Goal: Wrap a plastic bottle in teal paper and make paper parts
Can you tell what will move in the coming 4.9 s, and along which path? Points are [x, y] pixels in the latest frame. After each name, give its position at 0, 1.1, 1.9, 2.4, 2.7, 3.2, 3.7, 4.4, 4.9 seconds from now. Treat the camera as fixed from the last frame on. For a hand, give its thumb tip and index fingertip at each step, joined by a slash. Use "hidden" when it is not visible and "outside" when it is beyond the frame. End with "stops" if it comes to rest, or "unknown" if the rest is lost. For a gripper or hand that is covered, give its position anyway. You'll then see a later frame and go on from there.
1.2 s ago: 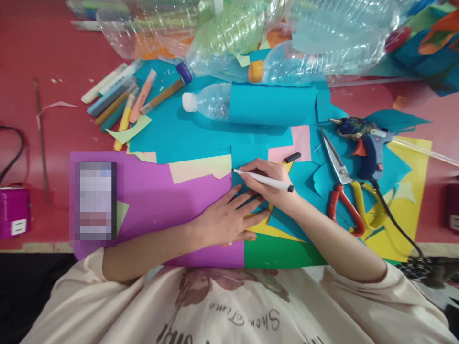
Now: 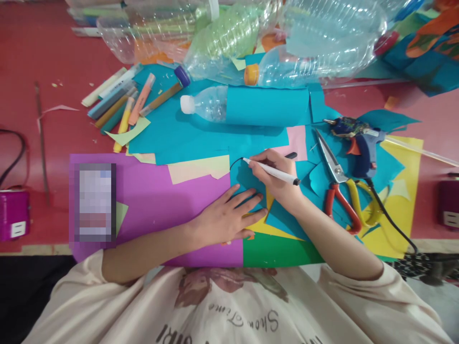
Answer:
white marker pen: [271, 171] [289, 167] [299, 167] [327, 166] [306, 161] [298, 177] [287, 176] [266, 181] [266, 181]
black marker cap: [291, 156] hidden hidden hidden [293, 156] [269, 175] [232, 181] [230, 180] [227, 180]
left hand: [253, 232]/[265, 212] [254, 231]/[265, 211] [253, 232]/[265, 212] [254, 232]/[265, 212] [253, 231]/[264, 211] [251, 215]/[254, 199] [236, 187]/[236, 182] [234, 187]/[238, 179] [232, 183]/[237, 179]
right hand: [248, 163]/[250, 166] [264, 159]/[269, 166] [274, 163]/[280, 171] [292, 149]/[283, 152] [284, 152]/[289, 143] [265, 172]/[278, 157] [274, 165]/[252, 165] [251, 180]/[252, 181] [248, 187]/[246, 178]

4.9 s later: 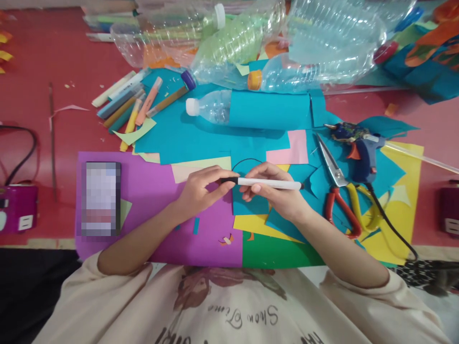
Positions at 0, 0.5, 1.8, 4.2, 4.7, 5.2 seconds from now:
white marker pen: [267, 183] [212, 128] stops
black marker cap: [229, 181] [188, 126] stops
folded teal paper piece: [249, 178] [249, 178] [236, 178] [235, 183] [235, 183] [232, 182]
scissors with red and yellow handles: [341, 185] [341, 185] [341, 185] hidden [283, 218] [284, 217]
left hand: [233, 183]/[238, 179] [202, 156]/[205, 135] [236, 181]/[239, 181] [234, 182]/[241, 182] [231, 181]/[237, 181] [230, 180]/[234, 179]
right hand: [249, 188]/[248, 179] [254, 172]/[258, 141] [342, 211]/[349, 192] unknown

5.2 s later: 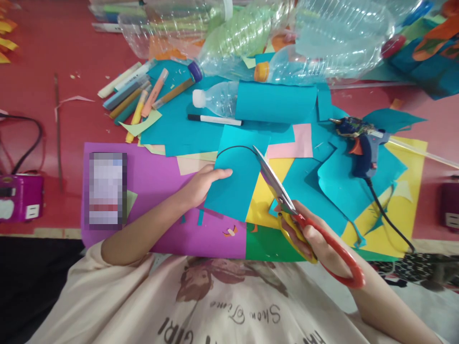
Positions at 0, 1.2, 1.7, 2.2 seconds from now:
folded teal paper piece: [237, 174] [230, 158] stops
scissors with red and yellow handles: [289, 207] [279, 200] [277, 198] hidden
left hand: [236, 171]/[238, 172] [223, 172]/[222, 175] stops
right hand: [302, 227]/[274, 219] [324, 221]/[259, 206] [311, 216]/[258, 206] unknown

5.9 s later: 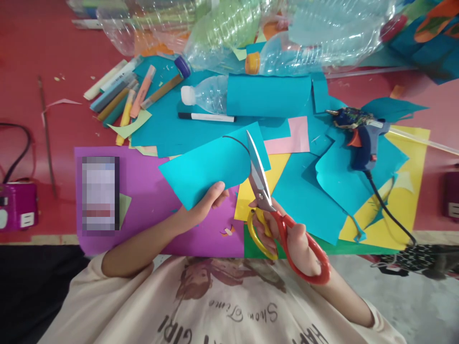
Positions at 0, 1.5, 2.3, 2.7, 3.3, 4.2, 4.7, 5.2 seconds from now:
folded teal paper piece: [210, 166] [207, 162] [204, 171] [204, 169] [203, 164] [201, 159] [202, 163] [206, 166]
left hand: [225, 179]/[216, 204] [215, 174]/[209, 199] [224, 180]/[208, 206] [222, 180]/[206, 205] [218, 179]/[205, 203] [217, 177]/[205, 196] [219, 181]/[203, 202] [223, 186]/[208, 204]
right hand: [305, 226]/[251, 212] [299, 234]/[252, 212] [306, 231]/[249, 215] [301, 229]/[249, 212] [301, 228]/[252, 210] [303, 232]/[252, 215] [306, 234]/[251, 219] unknown

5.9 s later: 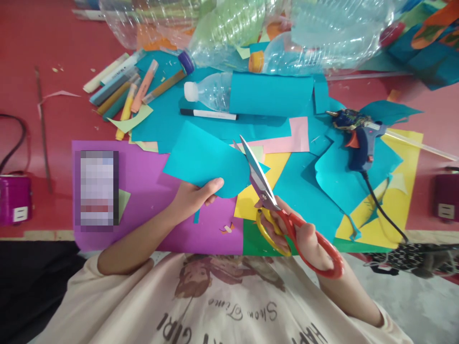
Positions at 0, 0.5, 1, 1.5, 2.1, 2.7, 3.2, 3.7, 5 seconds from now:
folded teal paper piece: [207, 161] [207, 157] [207, 152] [206, 150] [204, 147] [210, 145] [235, 154] [236, 164] [241, 132]
scissors with red and yellow handles: [271, 204] [273, 206] [274, 205] [274, 204] [289, 193] [314, 157] stops
left hand: [222, 182]/[206, 197] [219, 178]/[206, 190] [215, 172]/[203, 189] [214, 169]/[205, 187] [212, 165]/[202, 184] [215, 158]/[207, 169] [239, 169]/[223, 178] [236, 170]/[212, 185] [224, 162]/[216, 152]
right hand: [305, 229]/[252, 211] [304, 224]/[258, 205] [303, 225]/[257, 204] [298, 226]/[257, 209] [297, 211]/[270, 199] [321, 169]/[321, 150] [262, 139]/[262, 139] [263, 147]/[264, 151] [252, 149]/[251, 133]

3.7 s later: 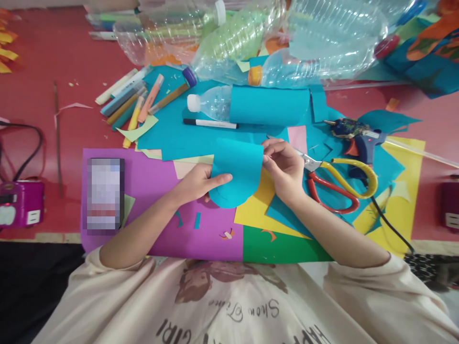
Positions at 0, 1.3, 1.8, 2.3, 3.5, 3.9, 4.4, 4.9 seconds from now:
folded teal paper piece: [236, 172] [242, 140] [228, 155] [233, 163] [230, 160] [239, 166] [240, 170] [240, 170]
scissors with red and yellow handles: [313, 165] [313, 165] [313, 165] [313, 165] [337, 184] [316, 191] [304, 189] [302, 188]
left hand: [236, 177]/[214, 191] [224, 169]/[217, 160] [227, 171]/[228, 155] [230, 176]/[234, 161] [225, 176]/[227, 156] [228, 184]/[234, 165] [234, 190]/[237, 167] [233, 190]/[236, 166]
right hand: [262, 156]/[264, 159] [252, 157]/[251, 141] [242, 174]/[241, 149] [321, 173]/[320, 157] [324, 202]/[327, 186] [312, 214]/[309, 187] [297, 209]/[295, 185] [298, 210]/[295, 184]

